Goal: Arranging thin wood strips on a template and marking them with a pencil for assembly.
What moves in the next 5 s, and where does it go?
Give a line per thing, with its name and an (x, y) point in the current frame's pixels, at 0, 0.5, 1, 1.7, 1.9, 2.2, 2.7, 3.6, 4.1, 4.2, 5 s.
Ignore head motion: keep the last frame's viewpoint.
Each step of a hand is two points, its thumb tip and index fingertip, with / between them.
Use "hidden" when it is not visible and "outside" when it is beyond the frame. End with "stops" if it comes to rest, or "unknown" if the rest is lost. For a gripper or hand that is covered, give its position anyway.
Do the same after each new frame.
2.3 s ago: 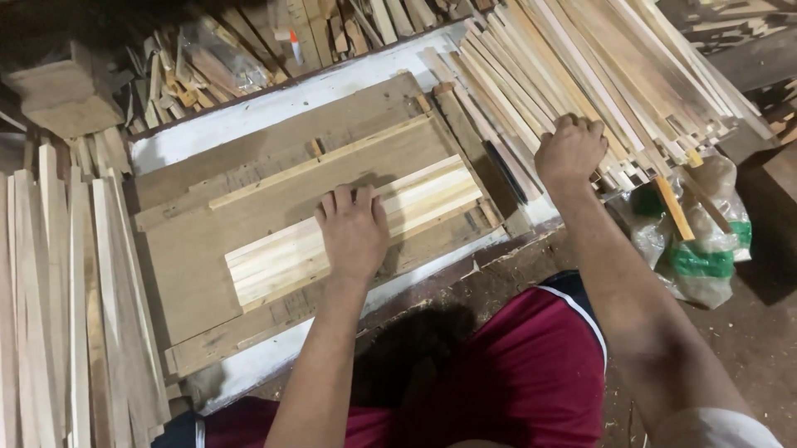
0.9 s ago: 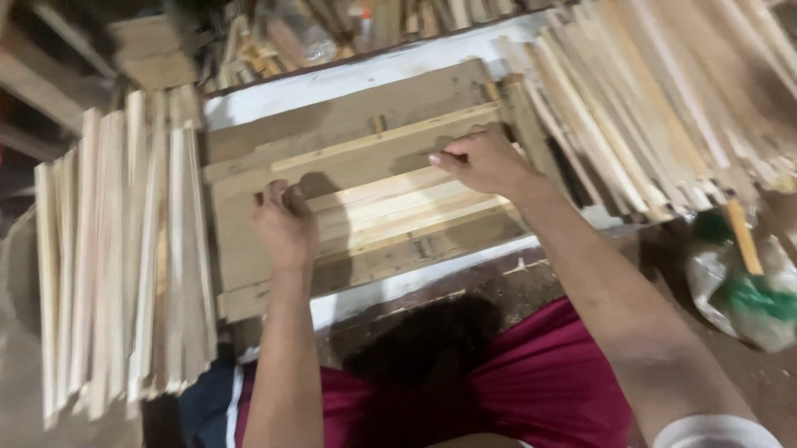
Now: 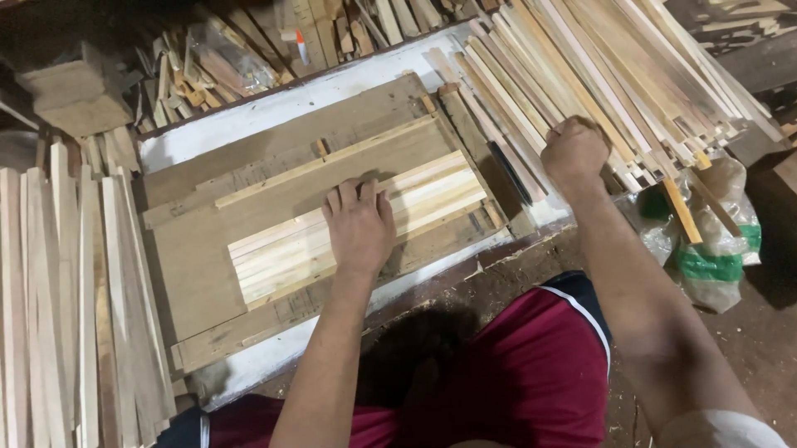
pale yellow wood strip: (513, 100) (368, 153) (329, 197) stops
white wood strip: hidden hidden hidden (519, 107) (516, 108) (516, 108) (356, 156) (341, 187) (329, 191) stops
tan wood strip: hidden hidden hidden hidden hidden hidden hidden hidden (497, 124) (497, 124) (357, 139)
left hand: (385, 195)/(374, 187) (299, 198)/(277, 181) (217, 230)/(224, 235) (389, 189)/(381, 180) (397, 186)/(387, 177) (398, 185)/(386, 177) (234, 188)/(187, 177) (265, 222)/(252, 224) (386, 180)/(378, 173) (388, 180)/(379, 171) (328, 192)/(292, 162)
right hand: (552, 139)/(563, 142) (412, 164)/(408, 149) (357, 185)/(366, 184) (541, 154)/(550, 153) (544, 153)/(555, 153) (544, 145)/(548, 148) (396, 160)/(393, 147) (395, 152)/(396, 147) (523, 164)/(529, 157) (523, 167)/(531, 163) (414, 154)/(408, 143)

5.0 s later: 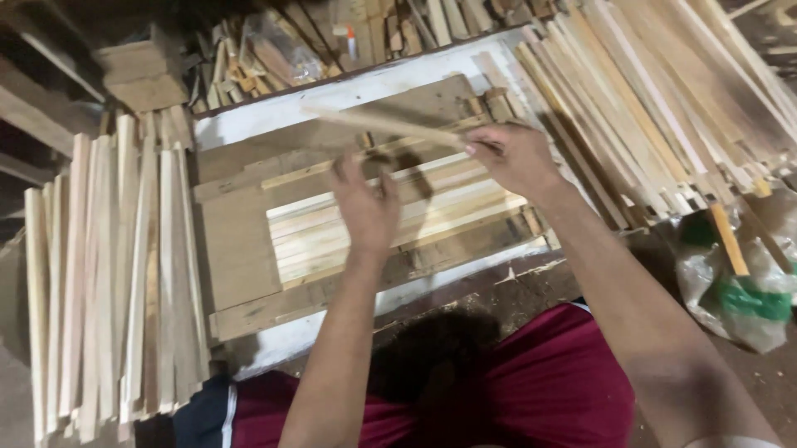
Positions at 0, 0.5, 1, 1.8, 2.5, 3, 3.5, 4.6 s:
tan wood strip: (417, 132) (366, 175) (385, 169) (379, 173) stops
pinkish wood strip: hidden hidden hidden (543, 105) (367, 162) (378, 166) stops
light brown wood strip: hidden hidden hidden hidden hidden hidden (568, 115) (367, 158)
left hand: (385, 180)/(356, 146) (259, 201)/(262, 199) (289, 202)/(285, 202) (421, 178)/(408, 158) (257, 184)/(256, 182) (345, 183)/(341, 180) (434, 165)/(426, 156) (268, 191)/(259, 177)
right hand: (475, 151)/(470, 140) (393, 169)/(396, 161) (409, 161)/(411, 156) (571, 151)/(571, 153) (394, 142)/(391, 142) (498, 128)/(503, 126) (579, 162)/(593, 163) (388, 152)/(390, 146)

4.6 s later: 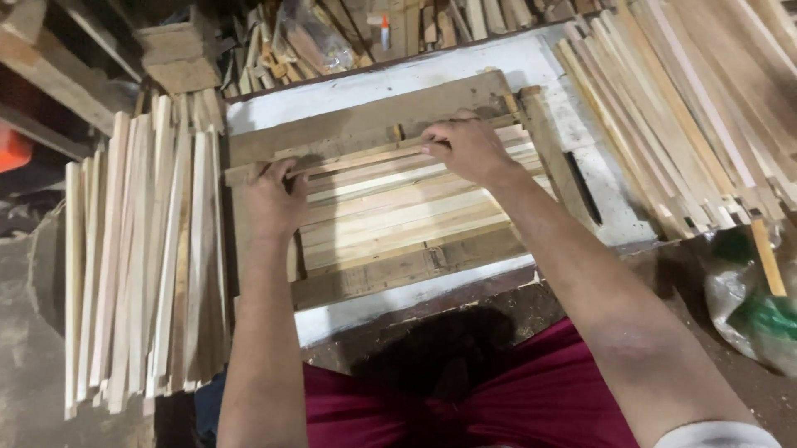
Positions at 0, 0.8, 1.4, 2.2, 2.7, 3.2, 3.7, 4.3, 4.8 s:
cream wood strip: hidden hidden (602, 123) (395, 149) (402, 151) (410, 146) (404, 142) stops
black pencil: (583, 188) (583, 188) (583, 188) (583, 188) (583, 188) (583, 188) (584, 184) (585, 179) (552, 160)
wooden straightedge: (558, 162) (558, 162) (558, 162) (558, 162) (558, 162) (558, 162) (558, 162) (558, 162) (522, 144)
left hand: (302, 178)/(294, 163) (441, 166)/(432, 157) (482, 160)/(469, 147) (275, 162)/(275, 164) (281, 173)/(292, 189) (293, 167)/(295, 174) (405, 171)/(359, 153) (397, 171)/(382, 146) (384, 163)/(362, 144)
right hand: (426, 146)/(427, 140) (606, 146)/(608, 145) (614, 168)/(623, 173) (448, 142)/(438, 137) (443, 151)/(439, 142) (435, 163)/(453, 131) (540, 132)/(541, 127) (554, 187)/(581, 191) (531, 160)/(540, 153)

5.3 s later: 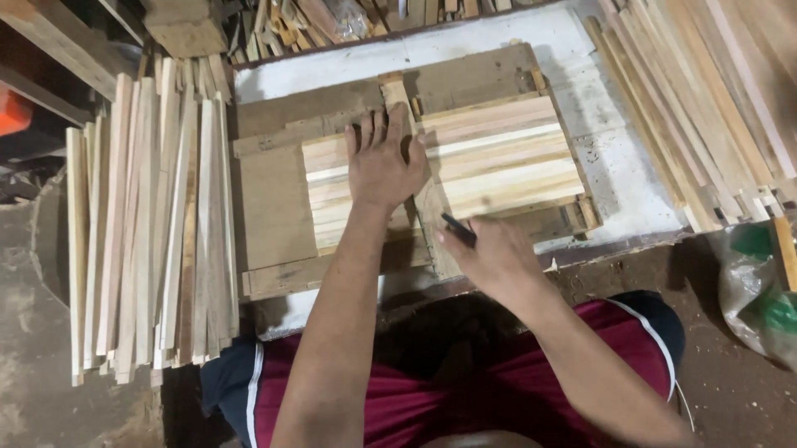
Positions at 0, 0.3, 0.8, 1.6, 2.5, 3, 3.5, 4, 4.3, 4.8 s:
black pencil: (466, 235) (474, 267) (475, 262) (475, 264) (559, 219) (561, 273) (501, 270) (486, 270) (487, 269) (488, 129)
right hand: (439, 238)/(469, 266) (444, 276)/(459, 298) (442, 265)/(434, 269) (442, 270)/(440, 282) (592, 199)/(529, 226) (525, 265)/(503, 267) (474, 264)/(457, 278) (452, 274)/(450, 282) (453, 273)/(462, 302) (467, 118)/(462, 115)

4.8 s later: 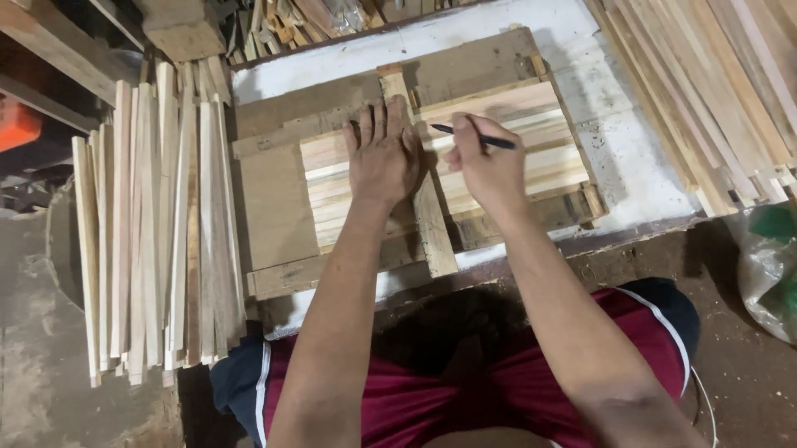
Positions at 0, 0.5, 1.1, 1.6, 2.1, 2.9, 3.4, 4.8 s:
black pencil: (474, 136) (455, 148) (470, 137) (472, 192) (459, 256) (625, 243) (645, 241) (664, 190)
wooden straightedge: (418, 172) (420, 169) (420, 170) (422, 171) (413, 175) (570, 153) (579, 149) (560, 146)
left hand: (409, 129)/(394, 101) (412, 129)/(395, 97) (412, 130)/(396, 100) (411, 128)/(397, 98) (404, 131)/(389, 104) (556, 110)/(537, 82) stops
right hand: (457, 120)/(453, 117) (437, 139)/(431, 160) (446, 126)/(442, 157) (450, 184)/(447, 219) (440, 268)/(451, 291) (597, 237)/(586, 262) (617, 235)/(604, 262) (643, 179)/(624, 204)

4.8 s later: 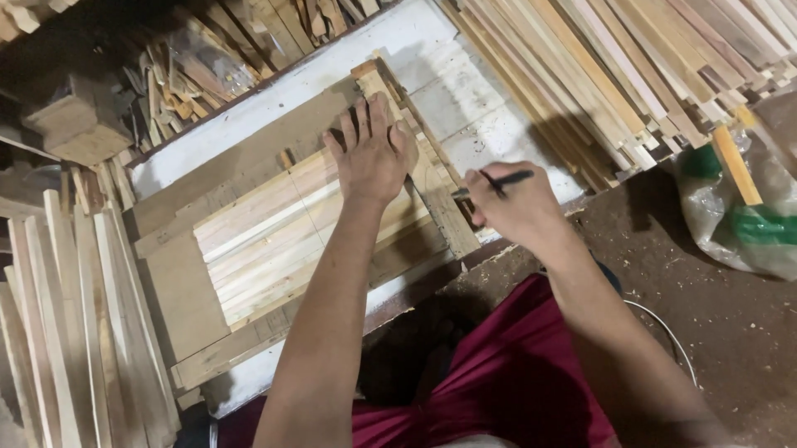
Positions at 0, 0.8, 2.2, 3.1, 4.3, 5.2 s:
black pencil: (494, 184) (519, 166) (428, 100) (430, 193) (469, 143) (421, 169)
wooden straightedge: (417, 159) (422, 164) (407, 160) stops
bunch of thin wood strips: (331, 241) (331, 241) (331, 241) (331, 241) (331, 241) (316, 230)
left hand: (394, 126)/(374, 102) (441, 184)/(375, 104) (440, 187)/(371, 94) (414, 154)/(366, 109) (202, 288)/(196, 279) (183, 287)/(197, 286)
right hand: (471, 180)/(465, 207) (493, 157)/(485, 155) (415, 94)/(408, 111) (403, 208)/(434, 183) (500, 128)/(479, 111) (301, 271)/(290, 230)

